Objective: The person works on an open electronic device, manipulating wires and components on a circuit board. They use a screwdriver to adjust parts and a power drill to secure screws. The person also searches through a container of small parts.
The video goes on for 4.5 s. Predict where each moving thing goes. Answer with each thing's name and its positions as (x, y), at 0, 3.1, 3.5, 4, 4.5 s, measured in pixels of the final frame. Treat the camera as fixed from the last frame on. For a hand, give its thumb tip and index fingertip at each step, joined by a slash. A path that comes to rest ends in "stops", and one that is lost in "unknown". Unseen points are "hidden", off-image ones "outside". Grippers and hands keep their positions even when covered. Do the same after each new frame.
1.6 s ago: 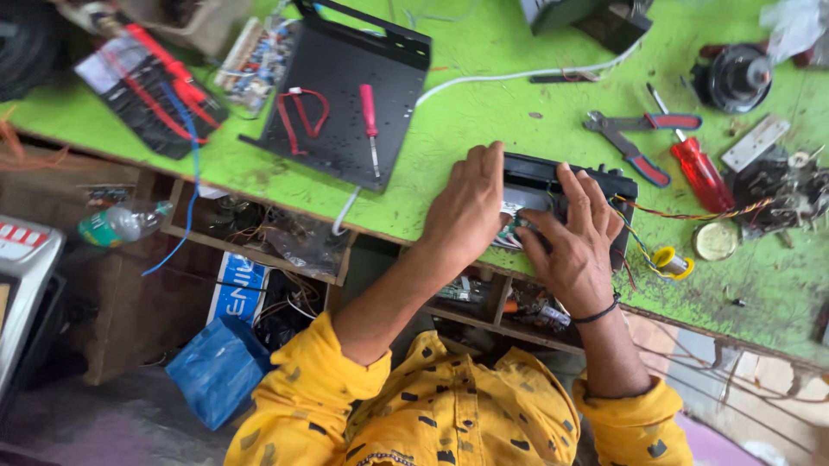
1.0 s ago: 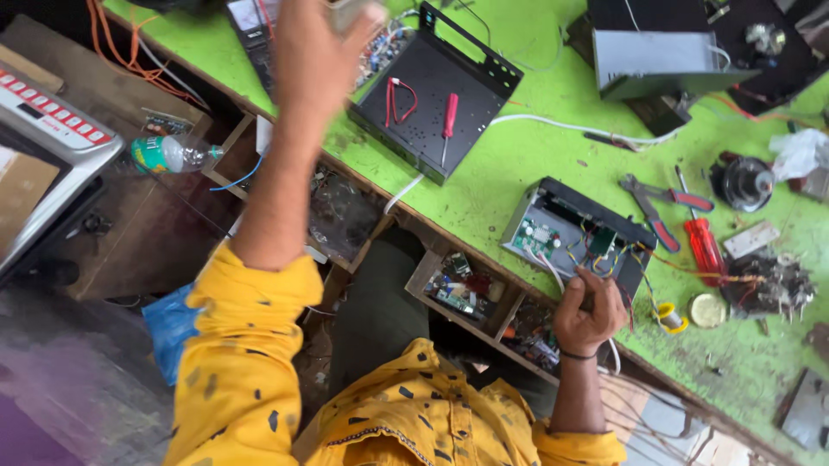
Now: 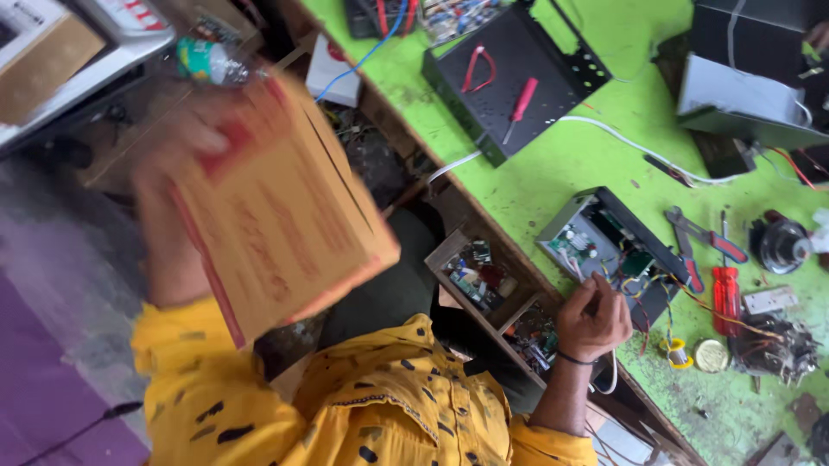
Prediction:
orange and red cardboard box: (282, 207) (355, 170) stops
red and black cordless drill: hidden (633, 166) (474, 404) (456, 401) (431, 437)
metal drill bit: hidden hidden (498, 318) (528, 336) hidden
left hand: (230, 74)/(250, 54) (543, 131)/(578, 91) (476, 402)/(511, 401) (503, 412)/(505, 392) (505, 445)/(530, 402)
right hand: (596, 277)/(597, 272) (634, 327)/(633, 310) (434, 452)/(505, 364) (439, 458)/(500, 398) (513, 391)/(504, 333)

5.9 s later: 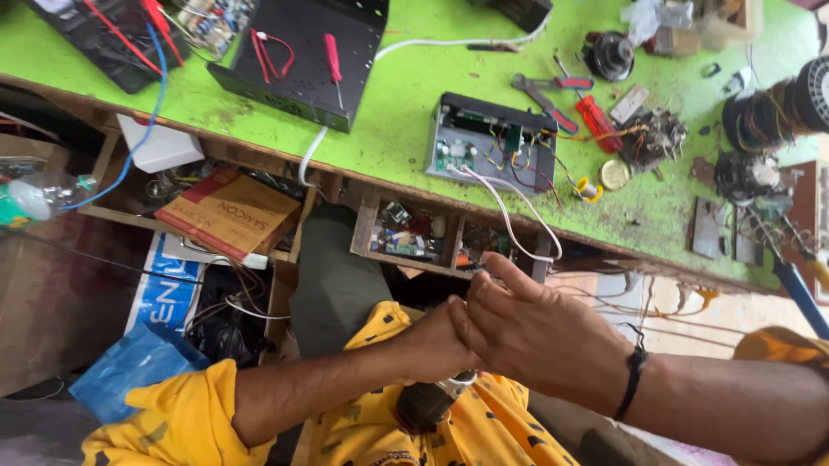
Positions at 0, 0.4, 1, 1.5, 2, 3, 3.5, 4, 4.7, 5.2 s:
red and black cordless drill: (434, 392) (433, 388) (420, 351) (425, 358) (431, 360) (444, 354) (435, 361) (431, 366) (408, 349) (380, 272)
metal drill bit: hidden hidden (447, 262) (457, 270) (469, 273) (474, 293) hidden hidden hidden hidden
small pink screwdriver: (333, 61) (333, 61) (333, 61) (333, 61) (333, 61) (333, 61) (333, 61) (333, 61) (330, 55) (526, 245)
left hand: (496, 359)/(497, 337) (498, 338)/(496, 314) (464, 342)/(463, 328) (470, 344)/(467, 334) (479, 348)/(469, 349) (461, 313)/(467, 348) (440, 307)/(462, 343) (466, 357)/(458, 338) (444, 323)/(437, 303) (352, 228)/(361, 212)
right hand: (487, 348)/(454, 299) (474, 302)/(455, 276) (491, 301)/(464, 313) (497, 316)/(488, 319) (477, 284)/(472, 264) (487, 276)/(485, 273) (647, 84)/(634, 83) (560, 92)/(566, 90) (293, 52)/(340, 59) (479, 226)/(472, 217)

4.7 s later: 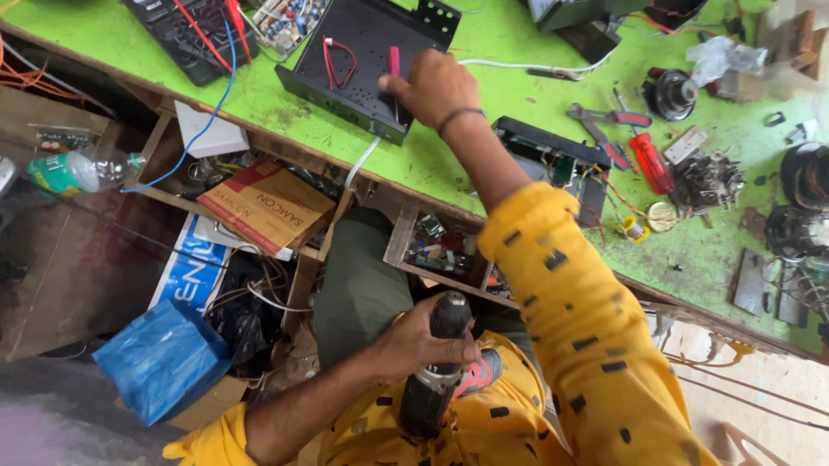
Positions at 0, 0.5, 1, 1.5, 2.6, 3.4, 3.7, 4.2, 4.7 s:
red and black cordless drill: (438, 371) (417, 291) (443, 279) (447, 275) (481, 272) stops
small pink screwdriver: (394, 67) (565, 280) (484, 305) (485, 308) (498, 272) (495, 282) (497, 283) (498, 287) (500, 289)
open black and grey amplifier chassis: (554, 166) (554, 166) (554, 166) (554, 166) (546, 180) (553, 168) stops
left hand: (473, 347)/(465, 324) (391, 239)/(400, 223) (426, 207)/(424, 204) (435, 258)/(391, 226) (478, 219)/(480, 178) (472, 205)/(486, 174) (487, 220)/(502, 184) (482, 252)/(499, 206) (479, 251)/(497, 206)
right hand: (361, 63)/(404, 73) (520, 254)/(514, 244) (491, 296)/(484, 256) (498, 294)/(490, 262) (503, 245)/(502, 217) (495, 257)/(496, 241) stops

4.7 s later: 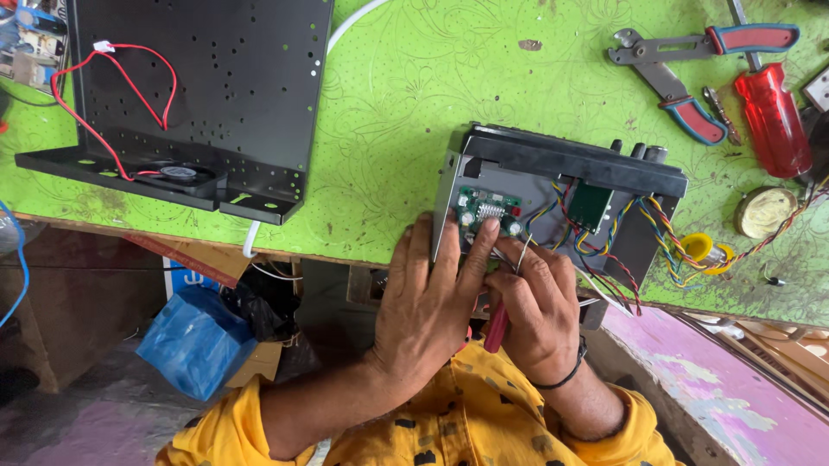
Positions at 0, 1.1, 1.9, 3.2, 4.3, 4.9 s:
small pink screwdriver: (499, 321) (586, 360) (558, 301) (516, 303) (536, 272) (548, 271)
green circuit board with white wires: (488, 214) (488, 209) (488, 209) (466, 210) (478, 189) (489, 193)
left hand: (466, 276)/(487, 219) (466, 276)/(484, 214) (470, 272)/(485, 212) (441, 265)/(465, 217) (448, 248)/(474, 190) (467, 246)/(488, 187)
right hand: (490, 285)/(494, 271) (541, 291)/(545, 269) (524, 270)/(527, 252) (497, 282)/(505, 258) (512, 250)/(518, 233) (522, 240)/(526, 227)

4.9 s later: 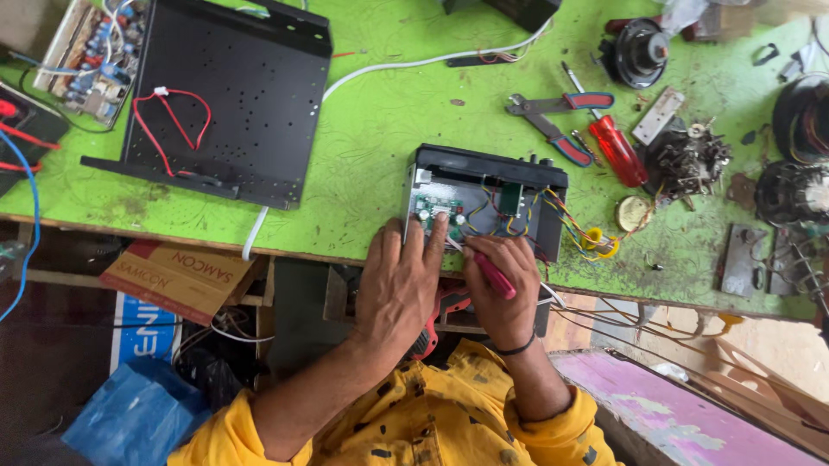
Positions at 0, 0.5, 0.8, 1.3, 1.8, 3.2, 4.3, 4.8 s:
small pink screwdriver: (491, 273) (495, 281) (496, 284) (494, 293) (492, 300) stops
left hand: (426, 260)/(438, 209) (429, 268)/(439, 215) (429, 274)/(438, 219) (427, 280)/(437, 226) (422, 284)/(434, 231) stops
right hand: (469, 252)/(470, 239) (472, 258)/(473, 244) (471, 260)/(473, 247) (469, 265)/(471, 251) (465, 270)/(468, 255) (469, 272)/(472, 259) stops

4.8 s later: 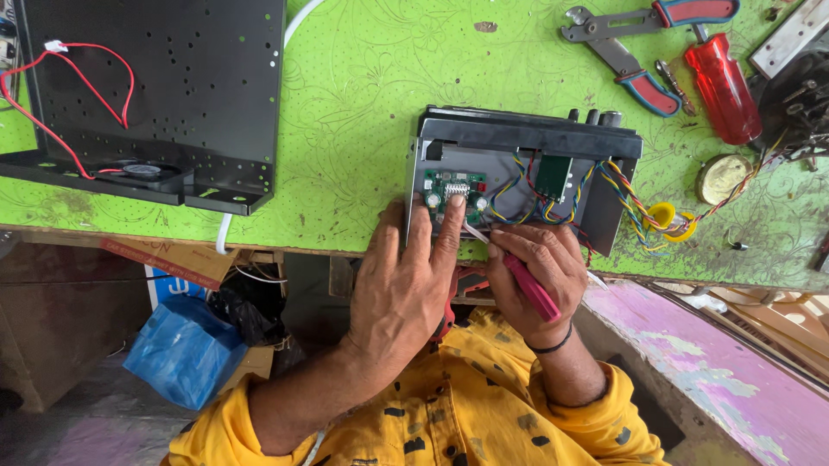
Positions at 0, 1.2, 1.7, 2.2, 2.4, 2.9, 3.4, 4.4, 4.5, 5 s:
small pink screwdriver: (527, 283) (531, 239) (523, 237) (534, 230) (534, 221) (500, 278) (598, 355) (567, 329) (634, 332) (576, 291)
green circuit board with white wires: (455, 192) (459, 189) (460, 187) (461, 182) (459, 182) (458, 181) (521, 274) (529, 271) (529, 271) hidden
left hand: (435, 256)/(454, 195) (448, 252)/(455, 193) (452, 251)/(457, 188) (451, 243)/(456, 183) (450, 242)/(455, 182) (445, 240)/(460, 181) (443, 262)/(403, 210) (449, 241)/(460, 128) (450, 242)/(458, 126) (450, 243)/(454, 106)
right hand: (495, 244)/(501, 235) (491, 228)/(499, 218) (490, 224)/(496, 217) (491, 218)/(499, 211) (493, 215)/(501, 209) (518, 252)/(515, 242) (580, 301)/(594, 318) (561, 299)/(566, 279) (593, 326)/(589, 299) (528, 257)/(534, 248)

